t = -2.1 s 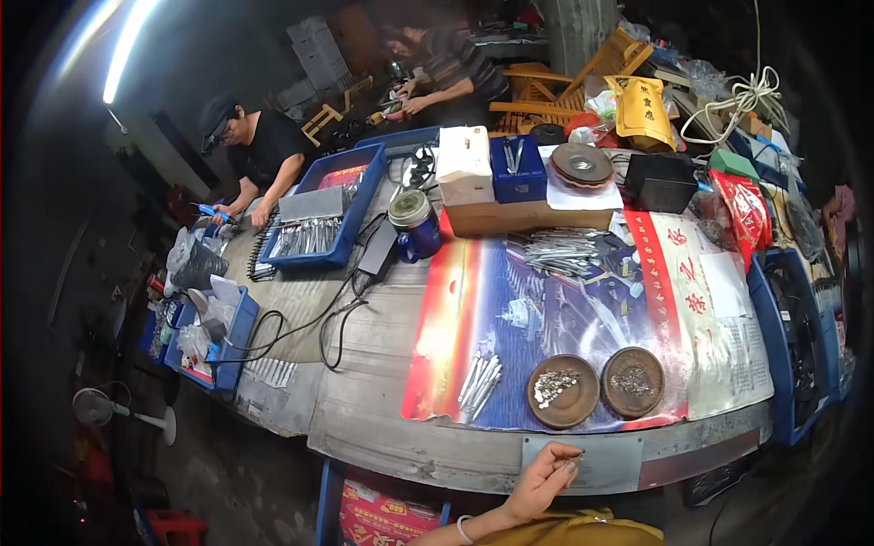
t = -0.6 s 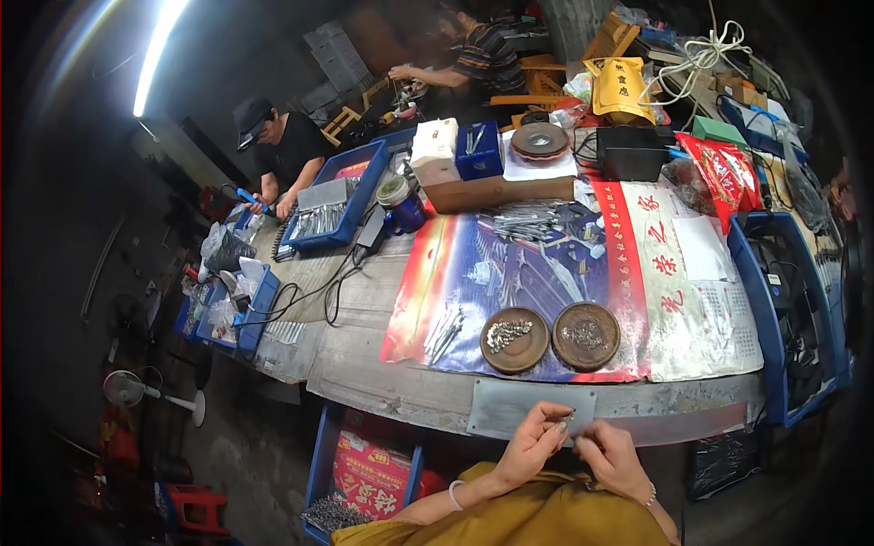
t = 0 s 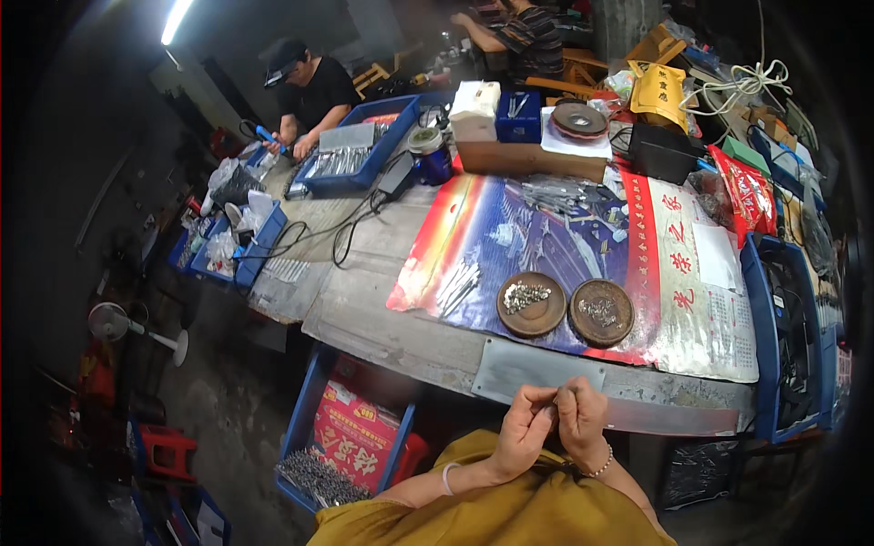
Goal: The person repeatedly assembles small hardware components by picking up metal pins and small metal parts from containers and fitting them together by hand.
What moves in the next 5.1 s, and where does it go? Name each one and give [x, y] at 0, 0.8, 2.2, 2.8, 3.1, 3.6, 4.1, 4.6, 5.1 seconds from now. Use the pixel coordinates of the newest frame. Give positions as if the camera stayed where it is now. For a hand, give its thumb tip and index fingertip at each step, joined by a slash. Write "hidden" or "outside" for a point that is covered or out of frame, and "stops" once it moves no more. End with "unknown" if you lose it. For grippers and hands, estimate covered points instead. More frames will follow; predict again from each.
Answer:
slim metal pin: [556, 400] [548, 408] [351, 425] [275, 472] [282, 470] hidden hidden hidden hidden
left hand: [549, 407]/[554, 390] [546, 414]/[551, 402] [357, 432]/[357, 424] [271, 474]/[268, 471] [280, 474]/[277, 469] [267, 453]/[266, 447] [449, 411]/[458, 403] [504, 453]/[520, 440] outside
right hand: [553, 391]/[561, 392] [555, 396]/[570, 390] [586, 387]/[571, 391] [588, 379]/[573, 389] [585, 379]/[571, 391] [568, 390]/[564, 396] [554, 402]/[554, 405] [540, 408]/[545, 408] [536, 410]/[543, 408]

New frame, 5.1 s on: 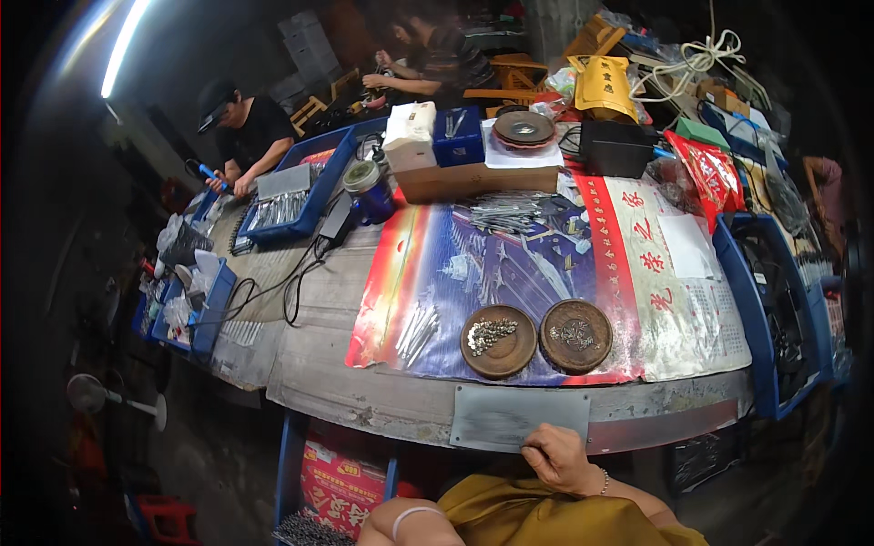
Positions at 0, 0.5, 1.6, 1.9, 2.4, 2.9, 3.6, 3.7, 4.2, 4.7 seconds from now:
left hand: outside outside outside outside [401, 504]/[393, 459] [397, 467]/[389, 430] [437, 435]/[433, 411] [439, 434]/[433, 409] [414, 419]/[408, 402] [413, 414]/[411, 401]

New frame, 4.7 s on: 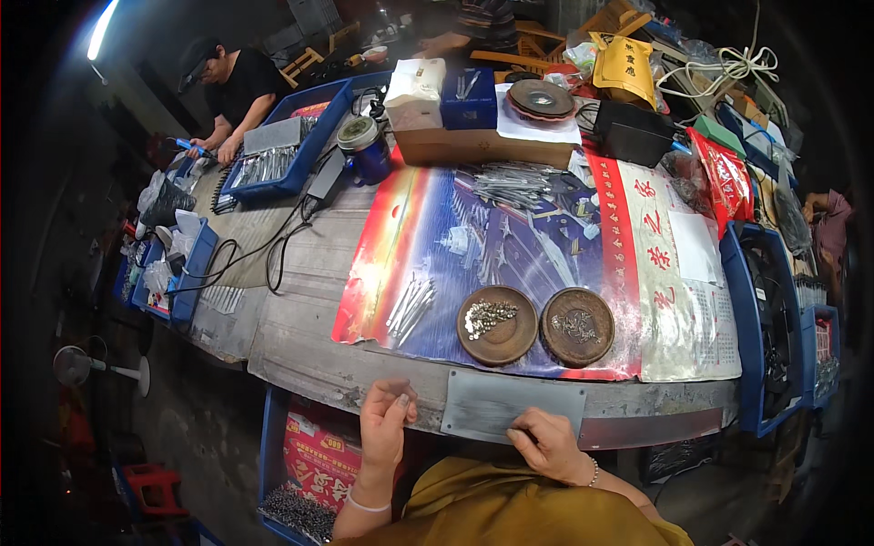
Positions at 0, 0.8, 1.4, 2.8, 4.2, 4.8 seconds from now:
left hand: [403, 397]/[402, 383] [356, 355]/[355, 344] [399, 290]/[397, 278] [449, 393]/[454, 379] stops
right hand: [510, 434]/[518, 431] [513, 433]/[519, 432] [509, 432]/[518, 430] [499, 439]/[509, 435] [535, 418]/[543, 411] [534, 389]/[542, 380]

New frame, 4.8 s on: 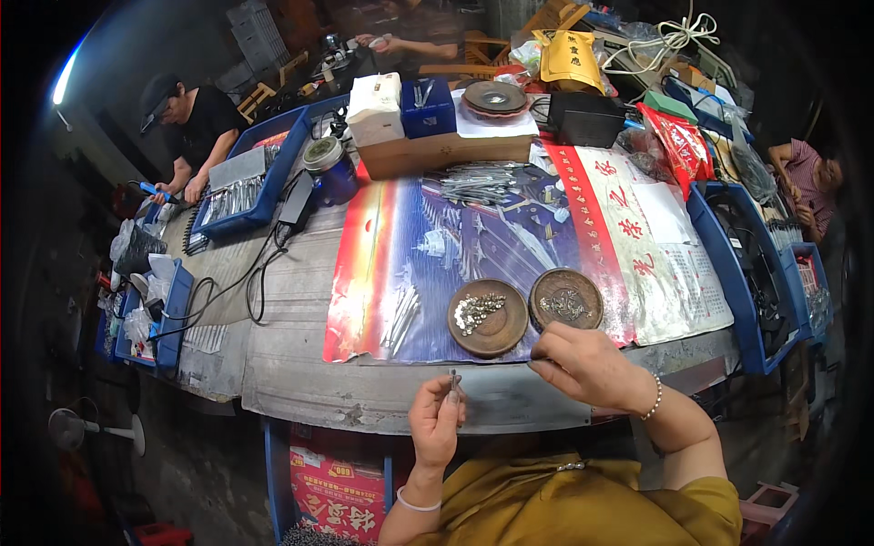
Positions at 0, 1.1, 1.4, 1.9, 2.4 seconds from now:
slim metal pin: [452, 384] [461, 384] [465, 384] [452, 377] [464, 418]
small metal cap piece: hidden hidden [490, 308] [513, 356] [536, 410]
left hand: [453, 395]/[455, 382] [459, 396]/[460, 382] [462, 396]/[462, 381] [452, 391]/[458, 373] [460, 426]/[464, 409]
right hand: [539, 369]/[545, 359] [514, 312]/[516, 301] [503, 312]/[503, 301] [547, 371]/[546, 355] [544, 422]/[542, 411]

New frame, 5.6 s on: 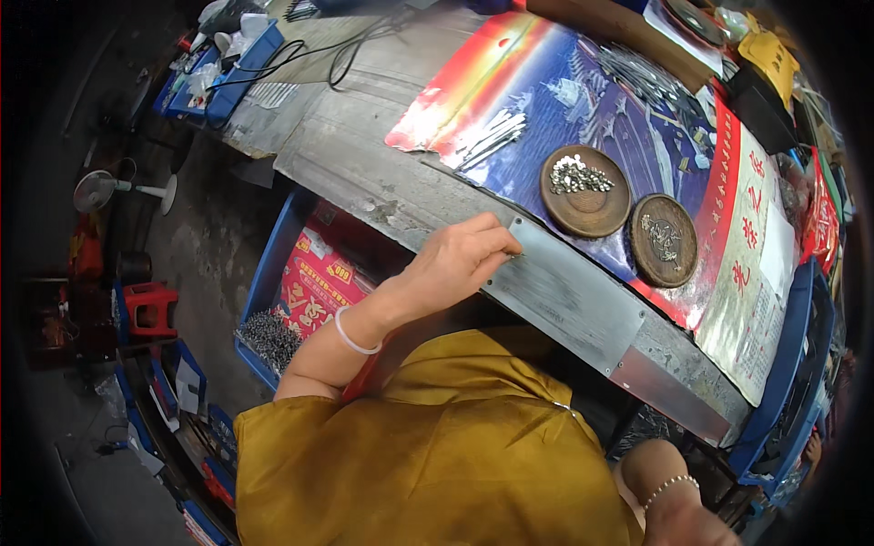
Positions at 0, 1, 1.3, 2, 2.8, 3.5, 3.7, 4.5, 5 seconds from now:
slim metal pin: [513, 254] [542, 269] [550, 274] [577, 321] [574, 338] [581, 328] [580, 326] [573, 325] [568, 320]
left hand: [503, 255]/[513, 248] [516, 268]/[528, 262] [541, 280]/[552, 272] [566, 333]/[579, 311] [569, 342]/[581, 325] [569, 341]/[579, 324] [566, 337]/[578, 320] [561, 339]/[570, 322] [553, 336]/[562, 318]

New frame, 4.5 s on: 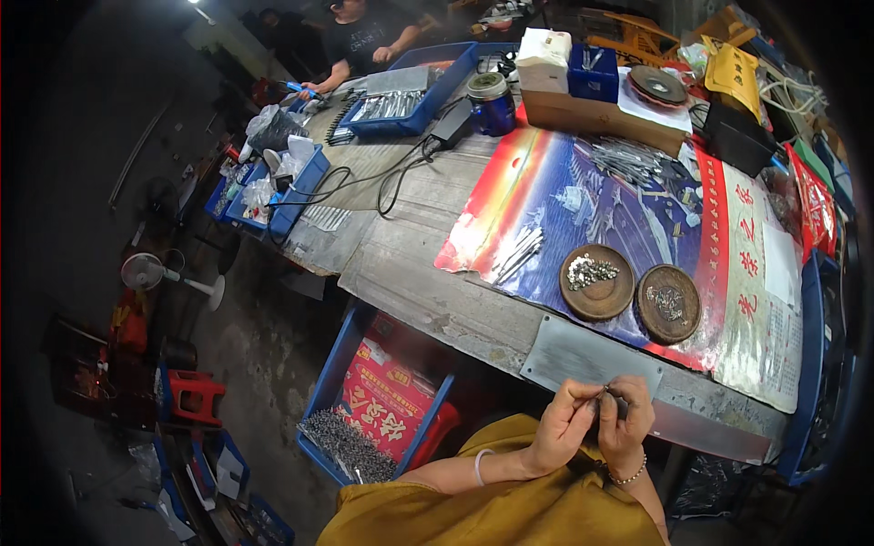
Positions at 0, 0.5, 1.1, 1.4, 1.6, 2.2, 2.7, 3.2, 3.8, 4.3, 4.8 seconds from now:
slim metal pin: [601, 392] [596, 388] [592, 391] [593, 390] [592, 389] [294, 428] [316, 439] hidden hidden hidden hidden
left hand: [593, 405]/[599, 390] [586, 403]/[591, 388] [582, 405]/[586, 392] [583, 404]/[587, 389] [581, 400]/[589, 383] [288, 428]/[288, 421] [317, 443]/[316, 438] [415, 420]/[421, 408] [630, 538]/[643, 529] outside outside
right hand: [608, 391]/[613, 389] [602, 389]/[610, 384] [593, 394]/[605, 390] [595, 391]/[605, 388] [610, 389]/[603, 391] [624, 370]/[609, 376] [602, 376]/[592, 383] [525, 403]/[540, 389] [430, 361]/[437, 351] [288, 421]/[315, 422] [353, 388]/[373, 393]

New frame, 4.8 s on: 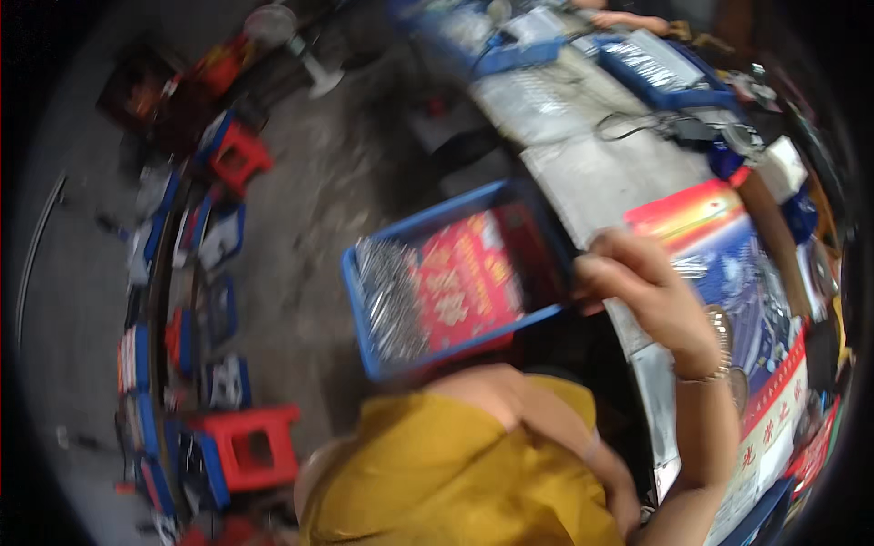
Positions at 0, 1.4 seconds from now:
left hand: [528, 534]/[529, 534] [350, 282]/[354, 279]
right hand: [606, 266]/[603, 284] [618, 366]/[623, 374]

